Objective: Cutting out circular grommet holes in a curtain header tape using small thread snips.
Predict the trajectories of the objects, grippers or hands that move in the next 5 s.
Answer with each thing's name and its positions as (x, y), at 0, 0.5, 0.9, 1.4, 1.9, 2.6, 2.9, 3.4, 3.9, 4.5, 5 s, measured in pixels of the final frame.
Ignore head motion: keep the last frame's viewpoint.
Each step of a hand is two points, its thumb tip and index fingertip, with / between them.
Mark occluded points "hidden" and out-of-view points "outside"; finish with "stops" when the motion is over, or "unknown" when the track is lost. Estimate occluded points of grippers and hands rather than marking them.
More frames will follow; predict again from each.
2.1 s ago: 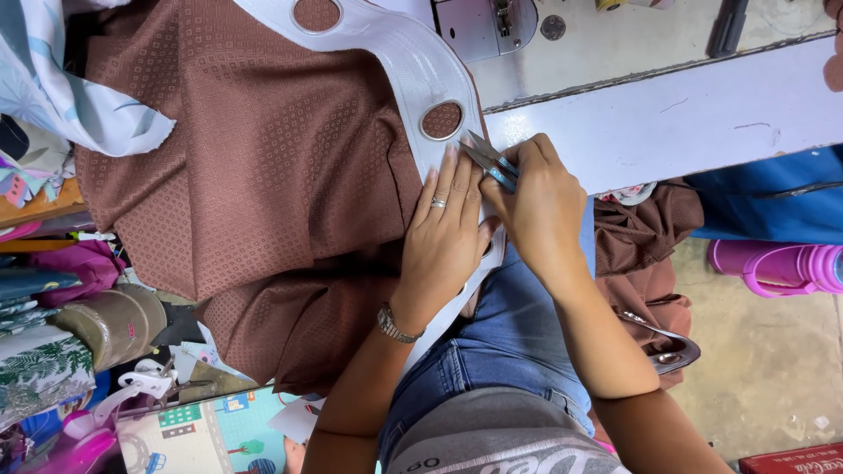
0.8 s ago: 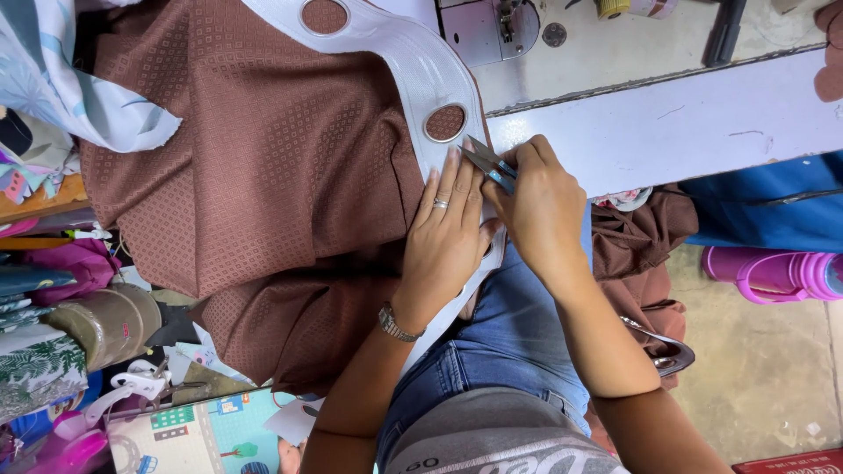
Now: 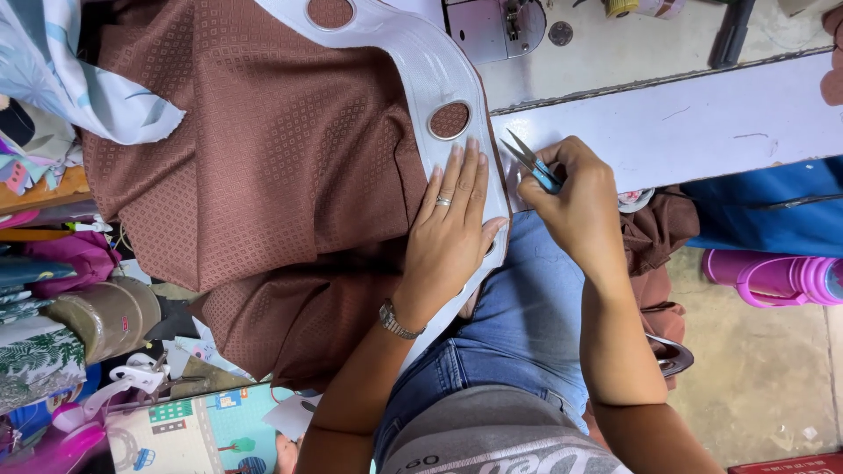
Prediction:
blue-handled thread snips: (535, 165) (520, 166) (571, 165) (575, 229) (481, 278) (593, 280) (546, 305) (523, 298) (571, 302) (533, 338) (531, 350)
brown curtain with white grommet tape: (303, 171) (306, 165) (307, 151) (298, 173) (294, 186) (308, 193) (296, 201) (298, 218) (322, 229) (307, 230) (304, 231)
left hand: (506, 214)/(486, 156) (519, 224)/(488, 156) (519, 205)/(485, 138) (473, 125)/(439, 58) (444, 88)/(431, 37) (438, 78)/(412, 26) (434, 75)/(414, 35) (383, 94)/(389, 55) (339, 172)/(311, 135) (461, 218)/(447, 175) (509, 316)/(488, 302)
right hand: (533, 178)/(535, 171) (510, 172)/(525, 165) (557, 142)/(560, 156) (546, 212)/(549, 237) (446, 285)/(466, 276) (573, 291)/(573, 281) (525, 313)/(515, 307) (501, 305)/(496, 298) (538, 299)/(534, 317) (513, 320)/(514, 305) (505, 321)/(503, 305)

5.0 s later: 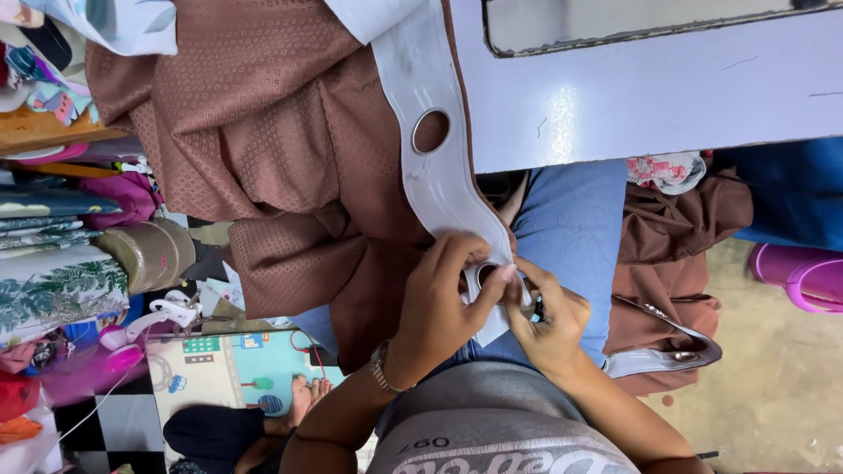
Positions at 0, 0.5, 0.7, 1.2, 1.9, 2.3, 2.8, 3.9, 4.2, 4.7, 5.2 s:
blue-handled thread snips: (536, 309) (531, 299) (531, 269) (559, 254) (512, 276) (514, 274) (511, 270) (545, 271) (545, 264) (575, 265) (520, 271)
left hand: (514, 267)/(494, 251) (476, 252)/(474, 254) (477, 254)/(479, 255) (472, 254)/(472, 255) (484, 246)/(482, 250) (482, 251)/(482, 257) (483, 253)/(481, 256) (490, 255)/(467, 261) (481, 248)/(469, 260) (497, 230)/(482, 252) (499, 237)/(484, 256)
right hand: (513, 278)/(512, 260) (491, 283)/(493, 273) (486, 256)/(499, 241) (524, 229)/(529, 228) (521, 259)/(491, 296) (520, 247)/(493, 283) (516, 246)/(497, 282) (499, 245)/(500, 239) (507, 241)/(509, 241) (591, 255)/(543, 239) (533, 247)/(500, 287)

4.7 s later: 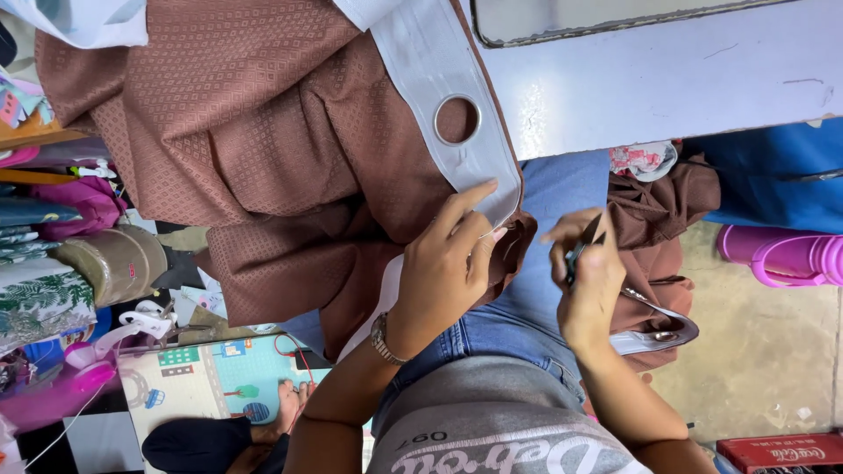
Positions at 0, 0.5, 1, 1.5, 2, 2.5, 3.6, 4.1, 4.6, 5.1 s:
blue-handled thread snips: (577, 253) (518, 262) (515, 263) (514, 261) (516, 264) (542, 249) (570, 279) (521, 265) (525, 255) (521, 263)
left hand: (497, 222)/(482, 244) (498, 228)/(484, 248) (497, 232)/(483, 251) (497, 234)/(483, 253) (495, 236)/(479, 251) (493, 230)/(493, 227) (499, 228)/(489, 246) stops
right hand: (595, 242)/(541, 229) (530, 237)/(497, 278) (524, 238)/(496, 279) (520, 234)/(497, 275) (516, 244)/(502, 289) (502, 230)/(506, 217) (599, 265)/(530, 252) (535, 240)/(499, 275) (537, 230)/(502, 267) (528, 241)/(501, 280)

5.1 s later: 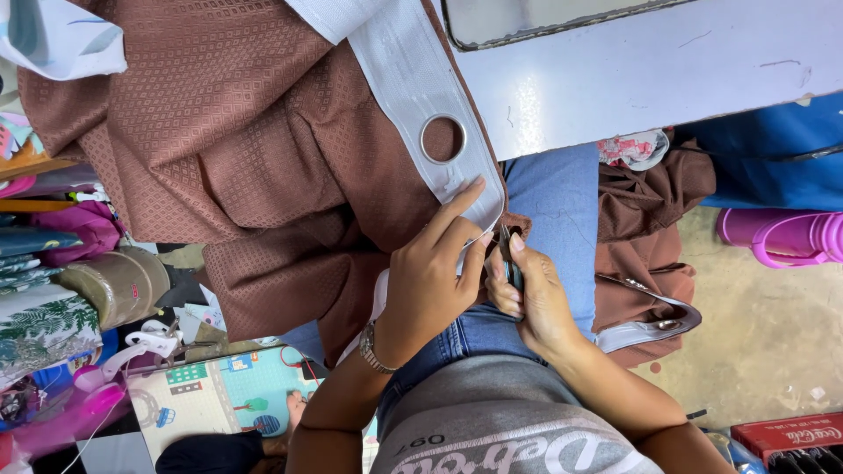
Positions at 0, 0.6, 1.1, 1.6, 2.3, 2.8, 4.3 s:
blue-handled thread snips: (510, 261) (510, 259) (514, 251) (557, 246) (544, 242) (552, 231) (527, 255)
left hand: (484, 233)/(474, 251) (487, 233)/(477, 250) (486, 235)/(476, 252) (492, 235)/(478, 250) (498, 226)/(480, 241) (506, 221)/(496, 239) (501, 222)/(488, 234)
right hand: (515, 238)/(492, 279) (515, 233)/(489, 273) (521, 229)/(496, 273) (504, 228)/(519, 203) (501, 226)/(502, 220) (515, 215)/(518, 210) (527, 232)/(495, 249)

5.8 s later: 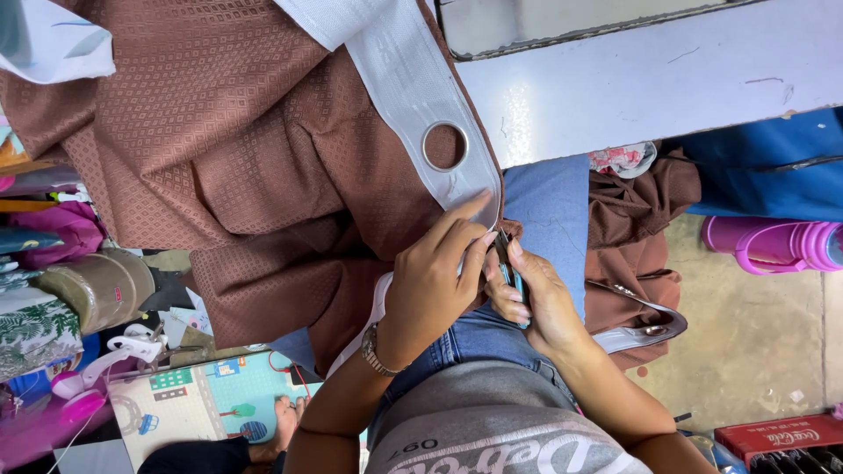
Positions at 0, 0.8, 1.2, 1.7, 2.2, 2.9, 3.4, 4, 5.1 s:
blue-handled thread snips: (510, 267) (510, 264) (551, 254) (541, 253) (549, 237) (525, 269) (505, 257) (506, 257) (553, 230)
right hand: (514, 242)/(483, 275) (510, 245)/(490, 280) (507, 237)/(519, 207) (498, 233)/(497, 229) (513, 216)/(515, 220) (542, 239)/(495, 285) (509, 235)/(489, 282) (509, 231)/(490, 279) (519, 209)/(521, 210)

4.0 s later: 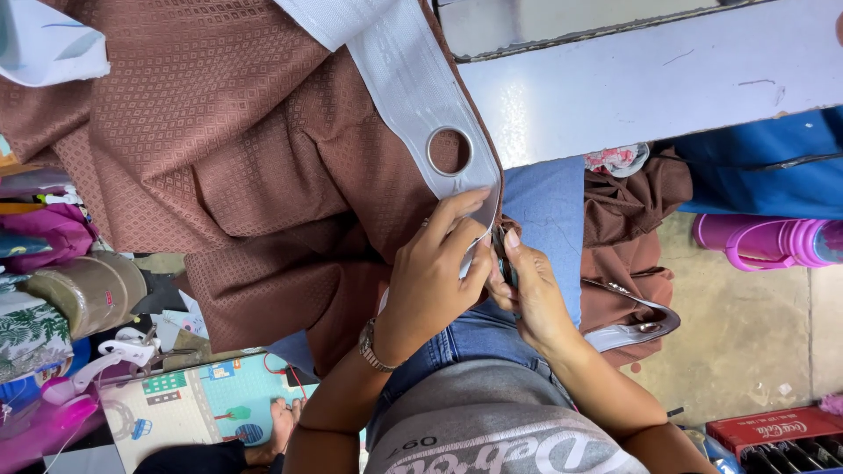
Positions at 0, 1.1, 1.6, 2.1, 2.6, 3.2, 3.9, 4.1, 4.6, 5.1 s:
blue-handled thread snips: (506, 259) (553, 233) (711, 39) (624, 126) (542, 207) (550, 212) (551, 185) (634, 120) outside outside
brown curtain with white grommet tape: (279, 183) (283, 181) (289, 177) (297, 166) (298, 165) (301, 165) (293, 167) (290, 169) (284, 167) (283, 152)
left hand: (484, 237)/(481, 242) (487, 236)/(485, 250) (484, 226)/(477, 246) (484, 225)/(480, 241) (494, 219)/(487, 235) (498, 208)/(495, 223) (494, 190)/(489, 207) (492, 194)/(487, 207) (492, 195)/(484, 210) (488, 184)/(478, 204)
right hand: (509, 234)/(490, 281) (519, 211)/(521, 213) (704, 40)/(724, 1) unknown

